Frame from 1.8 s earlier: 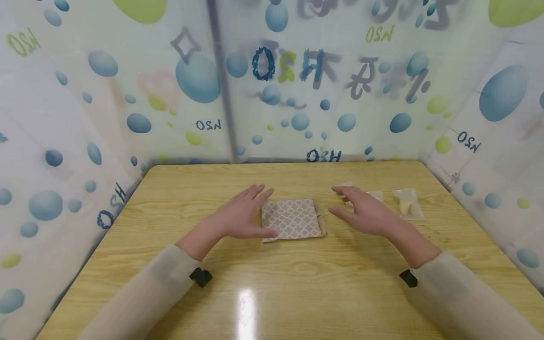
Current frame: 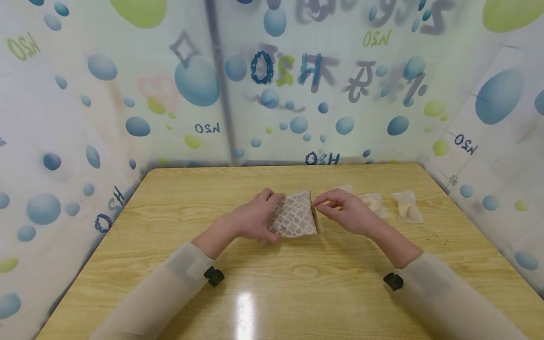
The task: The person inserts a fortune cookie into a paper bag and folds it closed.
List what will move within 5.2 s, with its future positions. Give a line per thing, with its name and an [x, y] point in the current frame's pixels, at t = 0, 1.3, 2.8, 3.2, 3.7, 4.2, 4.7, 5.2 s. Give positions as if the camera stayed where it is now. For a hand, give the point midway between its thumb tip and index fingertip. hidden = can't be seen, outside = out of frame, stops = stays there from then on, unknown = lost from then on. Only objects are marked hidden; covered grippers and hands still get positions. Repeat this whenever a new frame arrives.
patterned brown paper bag: [293, 215] [296, 207] [291, 208] stops
wrapped fortune cookie: [407, 207] [407, 207] [407, 207] [407, 207] [404, 207] [401, 201] [362, 195] [327, 206]
right hand: [312, 208] [308, 200] [341, 197] [394, 190] [400, 202] [398, 195] [361, 190] [326, 200]

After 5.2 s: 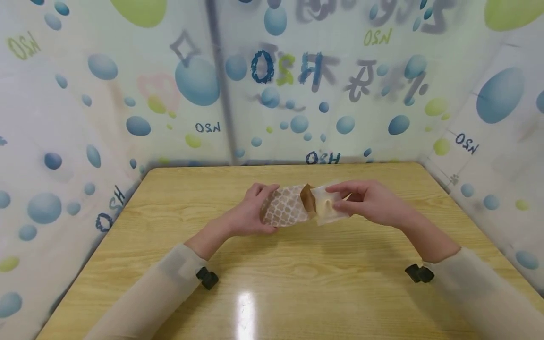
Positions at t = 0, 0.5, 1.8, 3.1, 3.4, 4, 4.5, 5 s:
wrapped fortune cookie: [328, 205] [320, 202] [313, 201] hidden hidden hidden hidden hidden
wrapped fortune cookie: [373, 205] [373, 205] [373, 205] [373, 205] [373, 205] [375, 208] [380, 206] [364, 192]
right hand: [326, 200] [318, 197] [315, 197] [358, 196] [365, 199] [367, 205] [376, 200] [365, 189]

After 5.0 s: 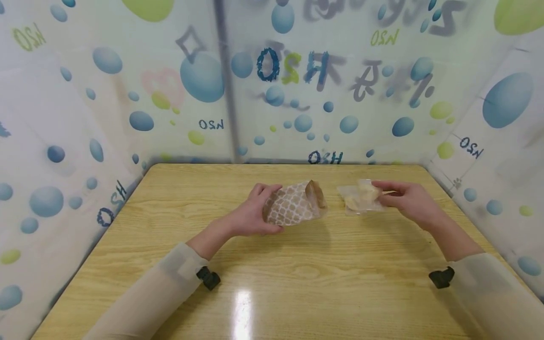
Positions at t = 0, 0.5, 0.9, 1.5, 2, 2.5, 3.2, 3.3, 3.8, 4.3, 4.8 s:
wrapped fortune cookie: [367, 194] [344, 194] [333, 197] [325, 200] [322, 202] [317, 198] [315, 199] [315, 199] hidden hidden hidden
right hand: [369, 190] [345, 189] [333, 190] [326, 193] [318, 197] [327, 192] [320, 197] [319, 198] [316, 199] [326, 196] [349, 188]

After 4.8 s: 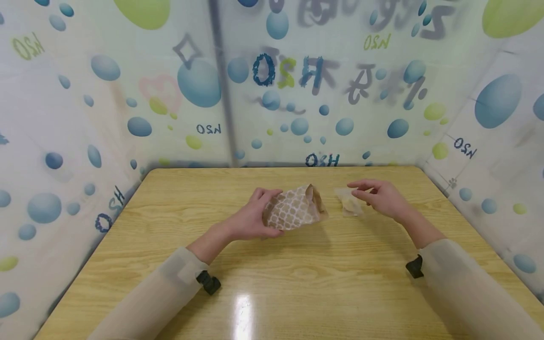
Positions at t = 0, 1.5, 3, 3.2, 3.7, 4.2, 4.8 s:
wrapped fortune cookie: [349, 201] [344, 207] [328, 204] [325, 203] [319, 202] [318, 200] [317, 197]
right hand: [345, 190] [336, 199] [324, 197] [322, 197] [313, 198] [318, 192] [321, 196]

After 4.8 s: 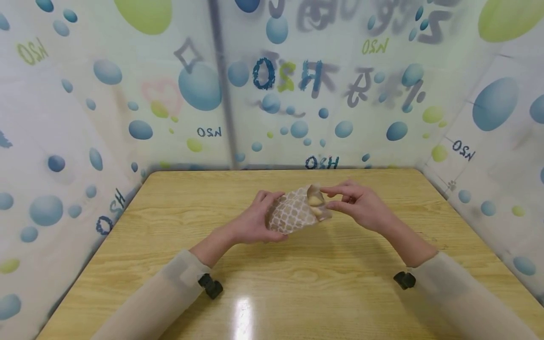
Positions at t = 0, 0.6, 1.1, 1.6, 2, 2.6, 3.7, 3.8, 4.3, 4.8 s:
left hand: [281, 215] [281, 214] [280, 213] [281, 212] [277, 209] [286, 205] stops
right hand: [321, 198] [316, 198] [316, 198] [315, 199] [316, 189] [313, 189] [312, 201] stops

